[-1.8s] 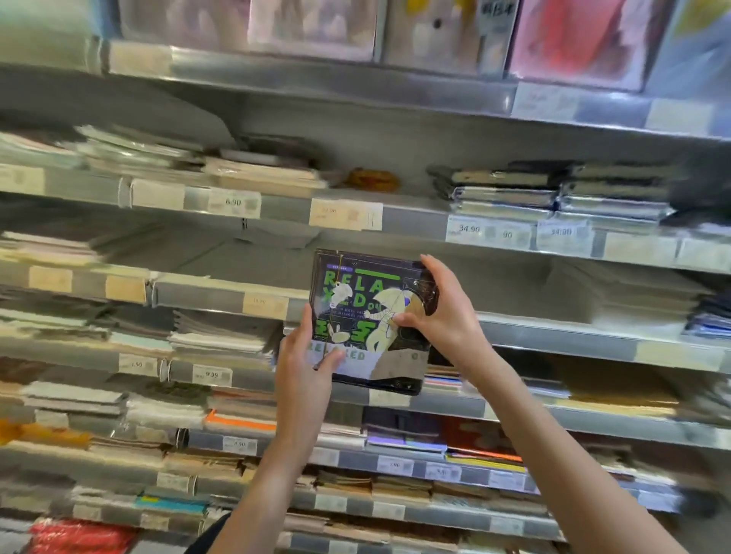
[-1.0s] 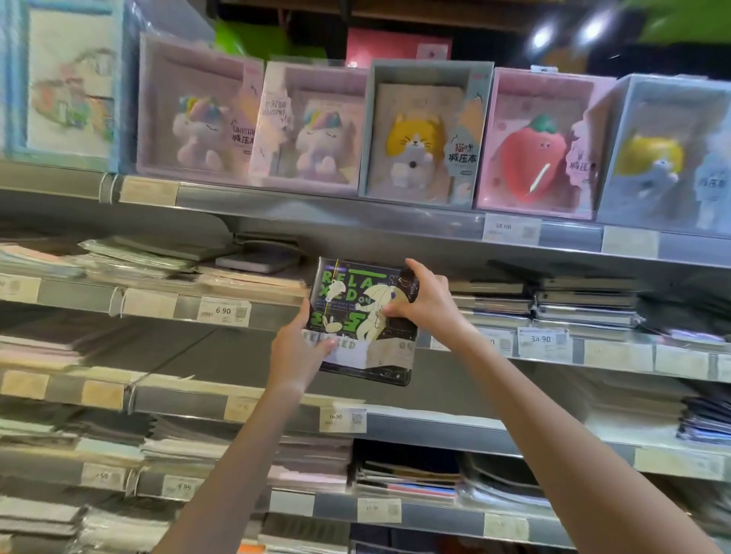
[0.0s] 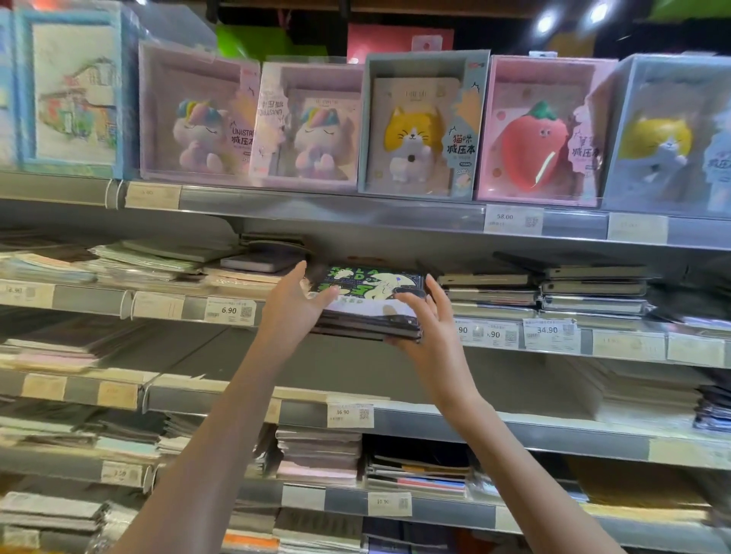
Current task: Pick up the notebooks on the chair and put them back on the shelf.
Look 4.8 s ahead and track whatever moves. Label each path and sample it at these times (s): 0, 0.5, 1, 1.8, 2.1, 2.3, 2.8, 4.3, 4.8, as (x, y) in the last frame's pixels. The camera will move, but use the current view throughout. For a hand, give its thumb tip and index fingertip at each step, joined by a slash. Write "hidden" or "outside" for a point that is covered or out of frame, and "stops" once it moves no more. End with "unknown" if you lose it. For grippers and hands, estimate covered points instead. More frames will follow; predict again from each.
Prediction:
bunch of black RELAXED notebooks: (369, 302) (367, 270) (375, 287) stops
left hand: (338, 282)/(302, 253) (348, 264)/(326, 240) (365, 289)/(336, 259) (357, 343)/(345, 312) (344, 417)/(334, 383) (335, 475)/(327, 439) outside outside outside
right hand: (393, 334)/(392, 295) (400, 288)/(398, 254) (394, 301)/(405, 272) (381, 351)/(390, 321) (367, 416)/(372, 384) (352, 479)/(357, 442) outside outside outside

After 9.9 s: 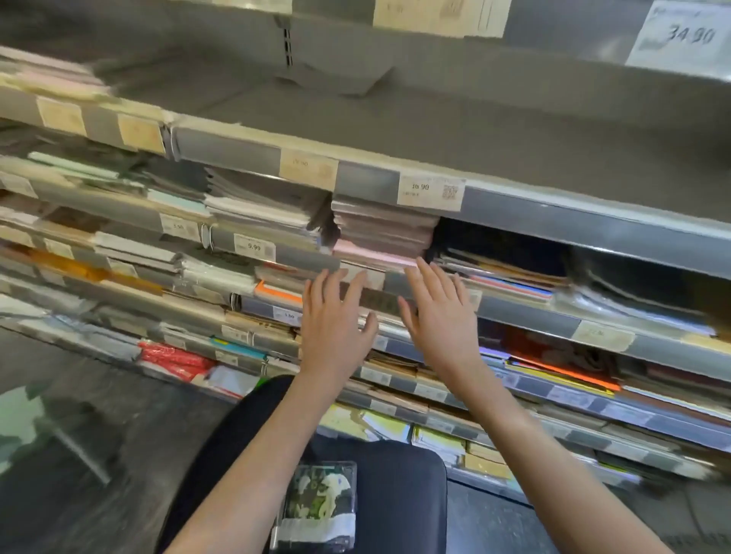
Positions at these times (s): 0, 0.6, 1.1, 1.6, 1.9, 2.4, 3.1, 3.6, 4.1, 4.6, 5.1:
bunch of black RELAXED notebooks: (316, 507) (316, 507) (316, 507) (314, 503) (310, 505) (308, 509) (321, 489) (360, 391) (414, 247) outside outside
left hand: (373, 311)/(362, 271) (316, 463)/(309, 428) (299, 525)/(290, 493) (297, 530)/(276, 506) (295, 546)/(271, 516) (302, 537)/(267, 520) (313, 521)/(290, 490) (354, 411)/(328, 375) (393, 281)/(346, 220) (446, 52)/outside outside
right hand: (400, 298)/(411, 267) (358, 439)/(365, 411) (340, 488)/(346, 456) (331, 506)/(343, 460) (323, 513)/(337, 463) (320, 515)/(330, 464) (335, 495)/(347, 451) (378, 397)/(396, 348) (435, 253)/(475, 161) outside outside

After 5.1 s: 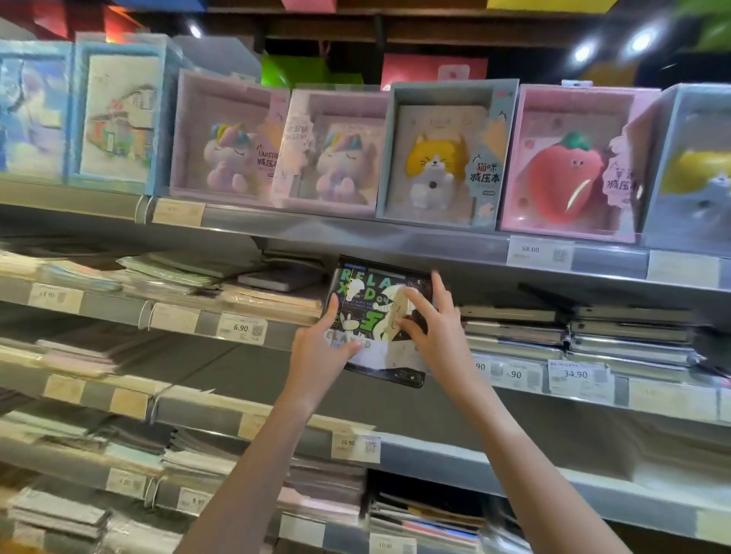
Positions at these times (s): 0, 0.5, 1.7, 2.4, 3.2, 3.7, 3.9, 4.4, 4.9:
bunch of black RELAXED notebooks: (379, 320) (382, 313) (393, 276) stops
left hand: (364, 340)/(332, 292) (363, 328)/(333, 282) (360, 270)/(348, 265) (387, 302)/(368, 278) (547, 385)/(538, 355) (597, 361)/(576, 341) (598, 361)/(574, 337) (585, 373)/(575, 350) (613, 373)/(587, 352)
right hand: (396, 320)/(400, 289) (406, 381)/(392, 341) (403, 310)/(425, 272) (425, 333)/(439, 300) (571, 403)/(583, 365) (696, 396)/(693, 363) (682, 395)/(681, 367) (653, 397)/(659, 367) (674, 384)/(667, 364)

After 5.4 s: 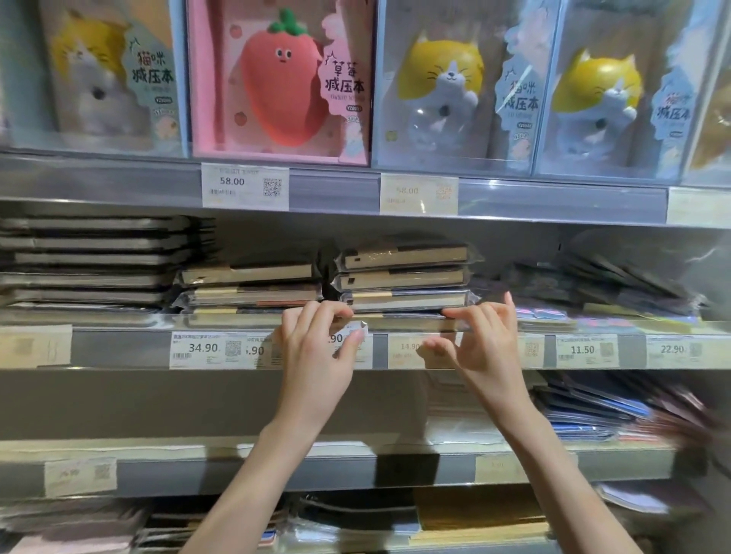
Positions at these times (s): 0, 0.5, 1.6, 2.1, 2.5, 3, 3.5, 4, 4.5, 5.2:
left hand: (358, 329)/(352, 314) (363, 316)/(346, 288) (370, 317)/(333, 275) (396, 288)/(373, 239) (353, 293)/(342, 249) (209, 302)/(170, 260) (209, 296)/(181, 260) (216, 297)/(189, 258) (213, 300)/(188, 261) (207, 300)/(183, 254)
right hand: (421, 334)/(445, 316) (430, 334)/(466, 294) (440, 288)/(469, 240) (420, 282)/(451, 232) (427, 278)/(446, 243) (302, 316)/(317, 270) (270, 326)/(319, 256) (279, 316)/(314, 250) (276, 310)/(309, 255) (291, 309)/(305, 262)

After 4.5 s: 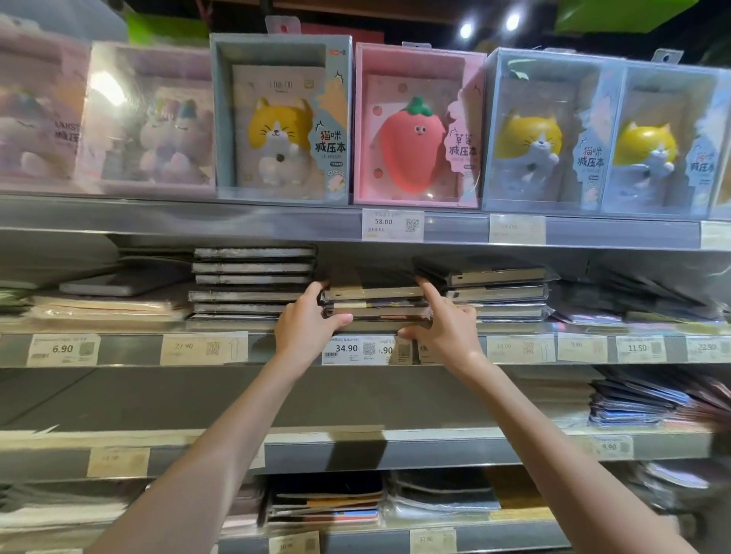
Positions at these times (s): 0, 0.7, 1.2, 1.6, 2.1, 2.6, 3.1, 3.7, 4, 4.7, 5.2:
bunch of black RELAXED notebooks: (242, 315) (242, 315) (242, 315) (242, 315) (242, 315) (242, 315) (259, 317) stops
left hand: (352, 311)/(324, 280) (350, 311)/(324, 275) (317, 355)/(312, 314) (288, 366)/(283, 328) (209, 337)/(203, 307) (210, 312)/(194, 283) (222, 307)/(206, 282) (221, 313)/(198, 288) (219, 311)/(200, 283) (216, 319)/(192, 289) (205, 301)/(194, 292)
right hand: (398, 318)/(419, 275) (411, 317)/(420, 280) (398, 349)/(413, 308) (368, 366)/(386, 331) (304, 368)/(321, 329) (266, 332)/(312, 294) (273, 330)/(307, 313) (271, 330)/(308, 307) (272, 323)/(313, 298) (280, 346)/(318, 311) (281, 342)/(321, 297)

